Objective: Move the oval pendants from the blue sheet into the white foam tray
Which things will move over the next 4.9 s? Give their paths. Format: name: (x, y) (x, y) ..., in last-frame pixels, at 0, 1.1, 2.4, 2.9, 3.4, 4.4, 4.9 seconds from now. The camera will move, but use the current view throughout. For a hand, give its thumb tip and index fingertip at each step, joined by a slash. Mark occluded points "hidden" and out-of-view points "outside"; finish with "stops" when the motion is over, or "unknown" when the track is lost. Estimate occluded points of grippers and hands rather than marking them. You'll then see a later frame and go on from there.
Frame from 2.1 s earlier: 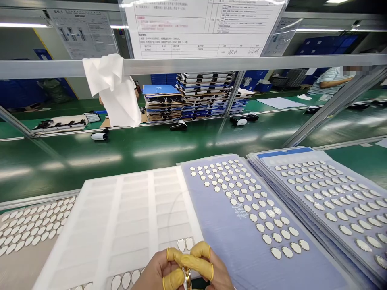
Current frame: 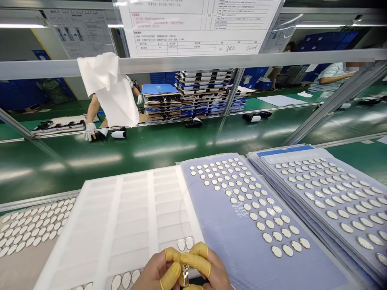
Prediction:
gold-rimmed oval pendant: (184, 274) hidden (172, 268) (173, 266) (173, 250) (170, 247) (170, 247)
gold-rimmed oval pendant: (187, 274) hidden (196, 271) hidden hidden (188, 276) outside
right hand: (180, 288)/(178, 256) (182, 275)/(182, 263) (202, 287)/(196, 264) unknown

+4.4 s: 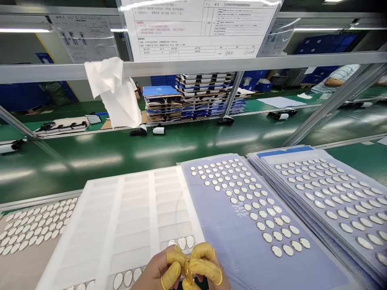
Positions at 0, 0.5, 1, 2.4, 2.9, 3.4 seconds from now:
gold-rimmed oval pendant: (189, 272) outside outside (165, 245) hidden hidden
left hand: (183, 264)/(185, 281) outside outside (154, 253)/(162, 242) unknown

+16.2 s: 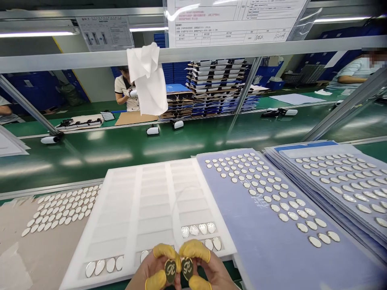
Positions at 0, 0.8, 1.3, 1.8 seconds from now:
gold-rimmed oval pendant: (171, 271) (156, 236) hidden hidden
gold-rimmed oval pendant: (187, 268) (164, 235) hidden hidden
left hand: (165, 272)/(174, 257) (150, 245)/(160, 240) (149, 251)/(162, 242) (205, 220)/(211, 227)
right hand: (182, 273)/(180, 250) (174, 238)/(169, 238) (168, 251)/(170, 249) (208, 247)/(208, 237)

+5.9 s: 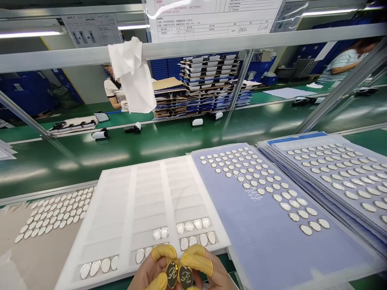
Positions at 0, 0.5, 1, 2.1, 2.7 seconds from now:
gold-rimmed oval pendant: (172, 274) (165, 263) (160, 254) (149, 235) (149, 235)
gold-rimmed oval pendant: (186, 276) (185, 275) (185, 275) (181, 277) (180, 269)

